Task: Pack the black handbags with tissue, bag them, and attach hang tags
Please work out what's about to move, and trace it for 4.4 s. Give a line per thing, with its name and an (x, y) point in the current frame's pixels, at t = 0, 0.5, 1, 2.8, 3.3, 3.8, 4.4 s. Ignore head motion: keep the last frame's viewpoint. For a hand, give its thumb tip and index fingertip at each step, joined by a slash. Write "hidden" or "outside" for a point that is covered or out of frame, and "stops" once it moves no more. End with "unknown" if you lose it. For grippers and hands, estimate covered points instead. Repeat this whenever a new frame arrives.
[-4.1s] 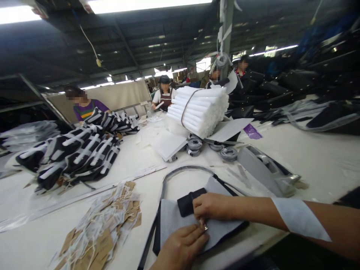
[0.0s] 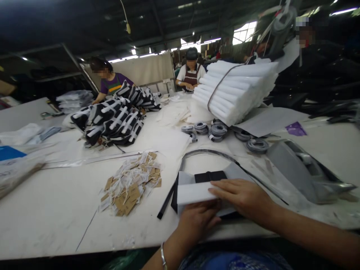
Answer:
black handbag with tissue-covered flap: (211, 191) (211, 191) (211, 191) (211, 191) (211, 191) (211, 191) (225, 195)
white rectangular foam pad: (204, 193) (214, 194) (215, 197) (232, 179) (232, 179) (232, 179) (229, 190)
long white tissue strip: hidden hidden hidden (244, 75) (262, 79) (280, 140) (241, 220)
left hand: (221, 219)/(221, 205) (220, 219)/(221, 206) (217, 224)/(221, 216) unknown
right hand: (226, 193)/(211, 189) (232, 205)/(215, 198) (237, 208)/(215, 202) (245, 79)/(250, 72) (296, 72)/(291, 75) (299, 176)/(286, 169) (287, 220)/(271, 213)

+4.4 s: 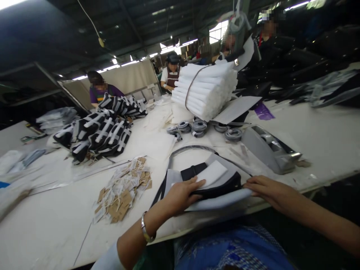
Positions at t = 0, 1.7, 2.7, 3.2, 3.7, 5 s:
black handbag with tissue-covered flap: (198, 181) (197, 181) (195, 178) (190, 173) (188, 172) (191, 173)
white rectangular foam pad: (205, 177) (200, 185) (191, 181) (185, 171) (182, 172) (193, 176)
long white tissue strip: (220, 201) (232, 205) (229, 178) (243, 158) (240, 156) (216, 159)
left hand: (200, 198)/(205, 181) (207, 195)/(214, 184) (201, 195)/(204, 180) (188, 184)/(191, 170) (187, 184)/(191, 169) (202, 186)/(207, 176)
right hand: (253, 193)/(242, 190) (249, 198)/(243, 191) (228, 184)/(225, 178) (254, 168)/(250, 166) (250, 165)/(247, 166) (216, 160)/(212, 160)

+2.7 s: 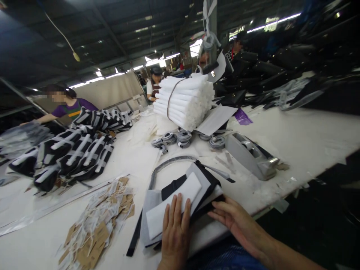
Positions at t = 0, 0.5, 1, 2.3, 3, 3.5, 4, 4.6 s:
black handbag with tissue-covered flap: (179, 199) (173, 194) (171, 193) (178, 192) (165, 185) (177, 197) stops
white rectangular foam pad: (174, 204) (166, 193) (163, 194) (177, 196) (155, 191) (178, 200) stops
long white tissue strip: (214, 195) (228, 167) (226, 165) (199, 174) (193, 169) (191, 169) (188, 168) (187, 169)
left hand: (188, 217)/(189, 200) (172, 207)/(174, 190) (172, 206)/(173, 189) (188, 206)/(192, 193) (162, 203)/(161, 183) (184, 207)/(188, 195) (187, 210)/(190, 199) (187, 209)/(190, 198)
right hand: (213, 203)/(210, 195) (239, 177)/(236, 175) (235, 174)/(233, 175) (199, 175)/(195, 175) (188, 194)/(182, 182) (202, 154)/(200, 152) (176, 166)/(183, 164) (174, 168)/(177, 168)

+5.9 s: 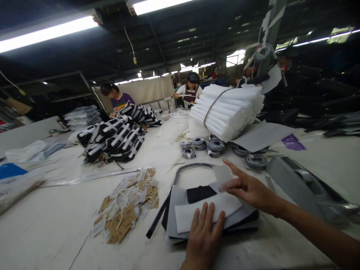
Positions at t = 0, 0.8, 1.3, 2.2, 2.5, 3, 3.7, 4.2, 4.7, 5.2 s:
long white tissue strip: (224, 178) (240, 221) (247, 241) (248, 240) (249, 245) (256, 269) (258, 267) (245, 242) (249, 247) (249, 245)
left hand: (218, 228)/(225, 214) (227, 230)/(233, 215) (228, 227)/(232, 215) (228, 233)/(237, 221) (225, 232)/(237, 221) (223, 232)/(237, 222) (227, 235)/(237, 224) (227, 233)/(234, 219) (240, 239)/(236, 218) (233, 232)/(235, 218)
right hand: (228, 190)/(224, 161) (258, 242)/(246, 247) (218, 199)/(210, 189) (260, 221)/(247, 208) outside/(256, 258) outside (275, 269)/(259, 258) (262, 252)/(243, 242) (259, 253)/(244, 243) (277, 264)/(262, 254)

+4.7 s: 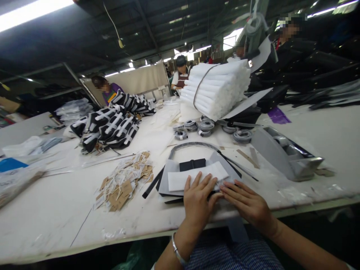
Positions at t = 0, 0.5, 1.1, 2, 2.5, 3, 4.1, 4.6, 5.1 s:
long white tissue strip: (226, 197) (225, 194) (226, 192) (236, 223) (239, 234) (218, 175) (217, 168) stops
left hand: (220, 193)/(217, 178) (215, 189)/(217, 178) (220, 192)/(220, 180) (214, 188)/(219, 181) (215, 188)/(219, 181) (214, 186)/(216, 182) (210, 185)/(217, 178) (206, 186)/(217, 178) (206, 186)/(216, 178)
right hand: (234, 200)/(221, 194) (246, 205)/(233, 197) (228, 187)/(219, 177) (245, 226)/(228, 220) (248, 226)/(229, 222) (219, 170)/(211, 173) (214, 160)/(214, 157) (290, 141)/(300, 148) (292, 133)/(293, 141)

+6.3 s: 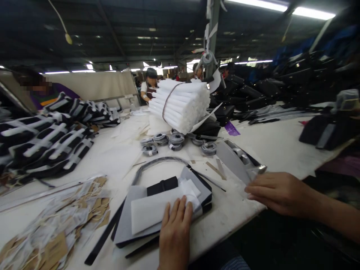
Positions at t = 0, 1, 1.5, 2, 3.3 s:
piece of clear tape: (246, 193) (187, 190) (184, 188) (183, 181) hidden
right hand: (253, 193)/(246, 193) (186, 190)/(186, 187) (184, 191)/(183, 178) (179, 177)/(181, 171) (189, 208)/(179, 195)

